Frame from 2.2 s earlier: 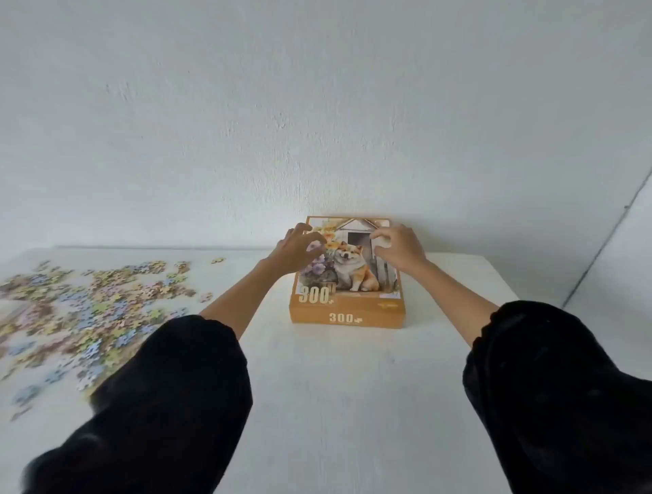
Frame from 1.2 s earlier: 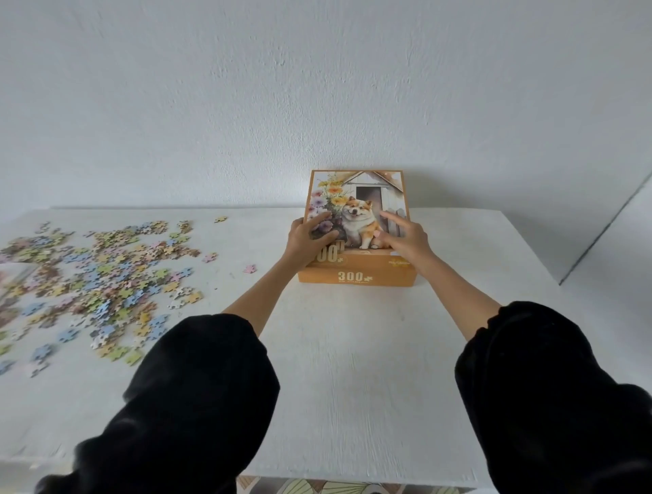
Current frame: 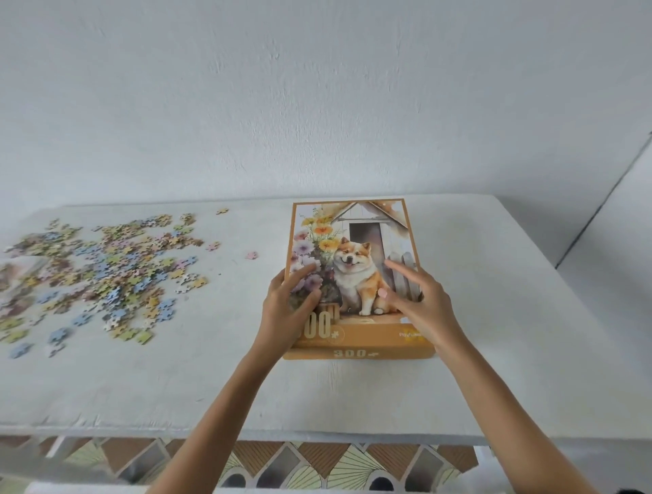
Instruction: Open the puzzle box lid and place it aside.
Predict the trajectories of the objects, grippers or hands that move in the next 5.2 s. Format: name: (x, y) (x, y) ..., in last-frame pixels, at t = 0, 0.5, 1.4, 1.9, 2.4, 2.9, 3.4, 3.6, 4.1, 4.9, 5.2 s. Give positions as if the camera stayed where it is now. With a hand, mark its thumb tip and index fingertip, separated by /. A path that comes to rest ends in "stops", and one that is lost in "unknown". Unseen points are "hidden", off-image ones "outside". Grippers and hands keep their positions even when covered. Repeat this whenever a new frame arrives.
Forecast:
orange puzzle box lid with dog picture: (354, 275) (362, 254) (468, 191) (463, 215) stops
white puzzle box bottom: hidden hidden (355, 287) (355, 287) (355, 287) (355, 279) (347, 216) (345, 207) (347, 231) (352, 230) (353, 229)
left hand: (318, 286)/(315, 261) (316, 253)/(313, 229) (443, 193)/(433, 178) (449, 222)/(432, 214) (391, 211)/(388, 198) (319, 283)/(315, 262) (313, 206)/(314, 192) (314, 195)/(316, 184) (317, 219)/(320, 207) (322, 217)/(322, 198) (324, 216)/(323, 197)
right hand: (377, 289)/(383, 258) (392, 265)/(396, 228) (492, 189)/(490, 174) (486, 215)/(484, 201) (415, 205)/(413, 185) (385, 284)/(385, 257) (373, 212)/(377, 192) (369, 200)/(373, 180) (368, 224)/(376, 202) (391, 203)/(397, 189) (393, 205)/(398, 191)

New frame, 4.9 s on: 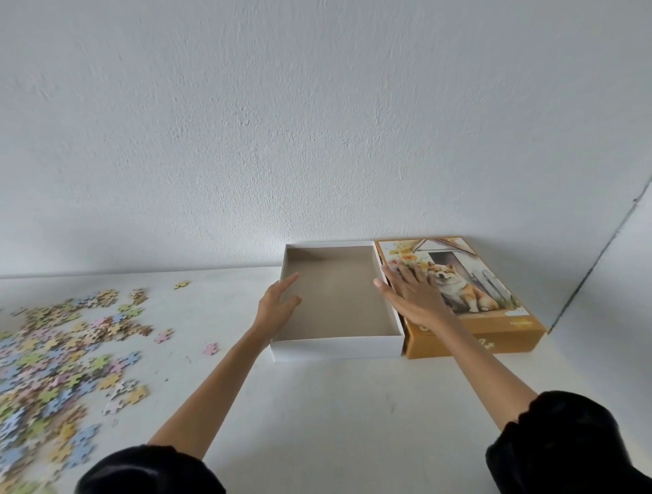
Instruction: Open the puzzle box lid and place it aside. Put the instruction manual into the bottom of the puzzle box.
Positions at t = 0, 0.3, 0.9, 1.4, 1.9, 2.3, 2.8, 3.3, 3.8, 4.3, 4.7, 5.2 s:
white puzzle box bottom: (334, 299) (335, 298) (331, 284) stops
left hand: (299, 296)/(298, 272) (300, 295)/(299, 271) (200, 320)/(199, 295) outside outside outside outside outside outside outside outside outside
right hand: (377, 281)/(383, 262) (380, 282)/(384, 263) (274, 295)/(270, 273) outside/(5, 326) outside outside outside outside outside outside outside outside

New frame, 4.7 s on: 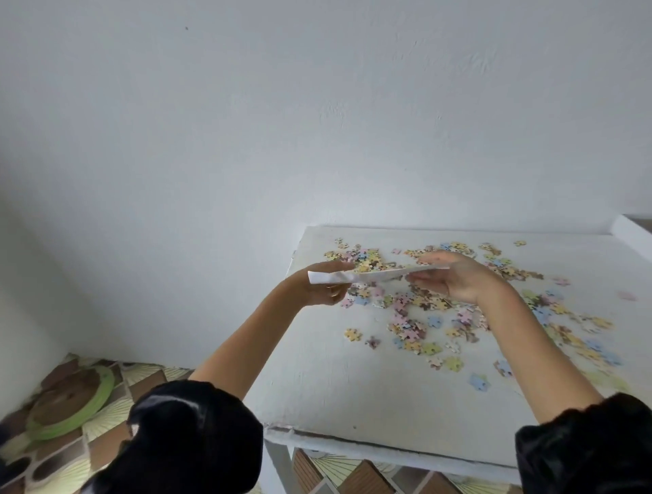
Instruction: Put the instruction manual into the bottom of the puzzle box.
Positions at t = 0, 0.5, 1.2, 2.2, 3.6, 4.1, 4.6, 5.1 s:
paper instruction sheet with dog picture: (375, 274) (427, 305) (512, 276) outside outside outside outside outside
left hand: (353, 271)/(356, 271) (383, 286)/(387, 271) (467, 281)/(477, 244) (591, 249)/(604, 210) outside outside outside/(650, 240) outside
right hand: (422, 261)/(421, 258) (449, 275)/(439, 263) (534, 284)/(527, 251) outside outside outside outside outside

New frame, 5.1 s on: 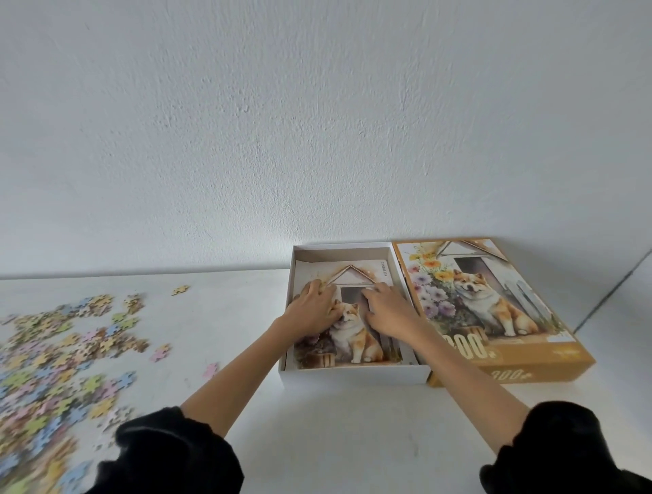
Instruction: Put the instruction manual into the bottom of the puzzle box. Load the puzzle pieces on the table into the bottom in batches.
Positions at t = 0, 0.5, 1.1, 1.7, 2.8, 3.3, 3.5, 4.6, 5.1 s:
paper instruction sheet with dog picture: (349, 315) (355, 300) stops
pile of colorful puzzle pieces: (59, 382) (59, 382) (59, 382) (59, 382) (59, 382) (96, 378) (102, 377) (120, 381) (128, 380)
left hand: (340, 308)/(334, 286) (325, 299)/(329, 285) (172, 347)/(168, 324) outside/(3, 387) (46, 372)/(57, 347) (52, 374)/(70, 350) (52, 372)/(69, 349) (30, 368)/(51, 347) outside
right hand: (368, 307)/(365, 297) (368, 290)/(359, 271) (234, 324)/(226, 303) (59, 402)/(64, 366) (144, 354)/(155, 331) (81, 409)/(129, 358) (78, 403)/(113, 364) (65, 358)/(95, 325) outside/(43, 337)

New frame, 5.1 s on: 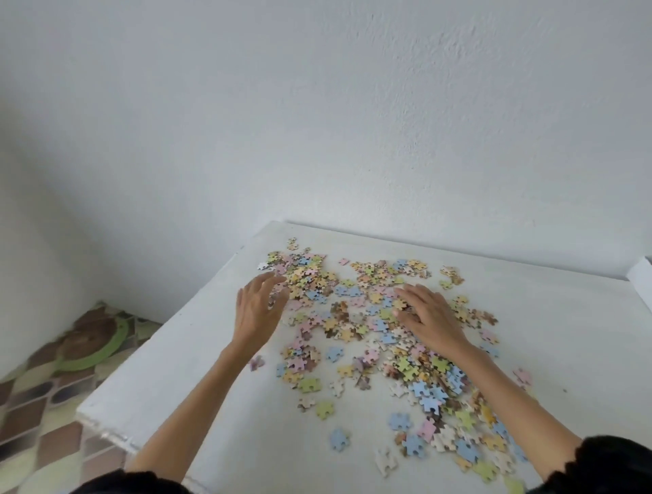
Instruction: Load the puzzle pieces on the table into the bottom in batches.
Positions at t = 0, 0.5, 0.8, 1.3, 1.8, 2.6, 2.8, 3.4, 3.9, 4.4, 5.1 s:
pile of colorful puzzle pieces: (372, 341) (373, 338) (369, 334) (376, 336) (377, 342) (386, 350) (386, 348) (377, 349) (383, 354) (380, 356) (383, 342)
left hand: (289, 286)/(284, 279) (312, 311)/(292, 281) (273, 262)/(262, 256) (302, 234)/(304, 229) (335, 270)/(350, 263) (379, 265)/(392, 264) (379, 267)/(393, 270) (371, 268)/(382, 272) (323, 267)/(339, 270) (329, 302)/(341, 282) (355, 387)/(365, 330)
right hand: (391, 307)/(394, 286) (392, 311)/(393, 287) (398, 307)/(394, 287) (398, 305)/(396, 288) (403, 311)/(394, 300) (437, 291)/(426, 276) (439, 289)/(425, 280) (411, 278)/(397, 268) (461, 306)/(456, 287) (436, 329)/(446, 302) (371, 409)/(397, 346)

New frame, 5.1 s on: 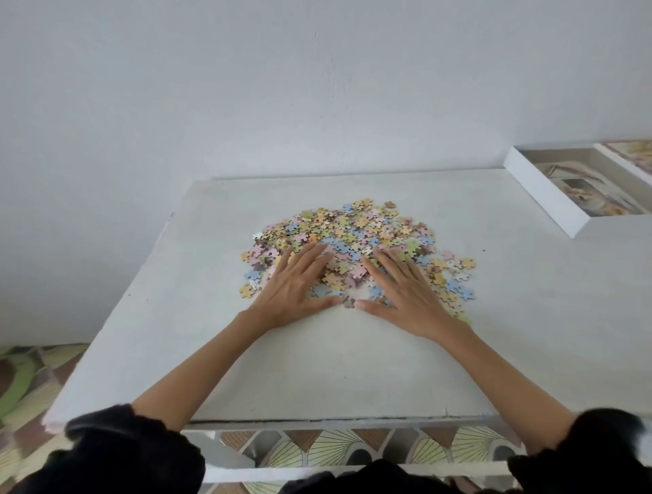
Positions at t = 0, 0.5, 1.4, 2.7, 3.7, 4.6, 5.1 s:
handful of puzzle pieces: hidden hidden hidden hidden hidden (321, 247) (330, 216)
handful of puzzle pieces: hidden hidden hidden hidden hidden (377, 243) (397, 207)
left hand: (341, 294)/(333, 249) (299, 255)/(285, 238) (294, 207)/(286, 202) (330, 217)/(331, 214) (335, 256)/(315, 220) (340, 247)/(334, 244) (352, 220)/(351, 208)
right hand: (361, 303)/(365, 252) (393, 272)/(420, 240) (397, 224)/(402, 204) (392, 240)/(383, 216) (368, 270)/(364, 224) (364, 252)/(360, 238) (382, 214)/(380, 201)

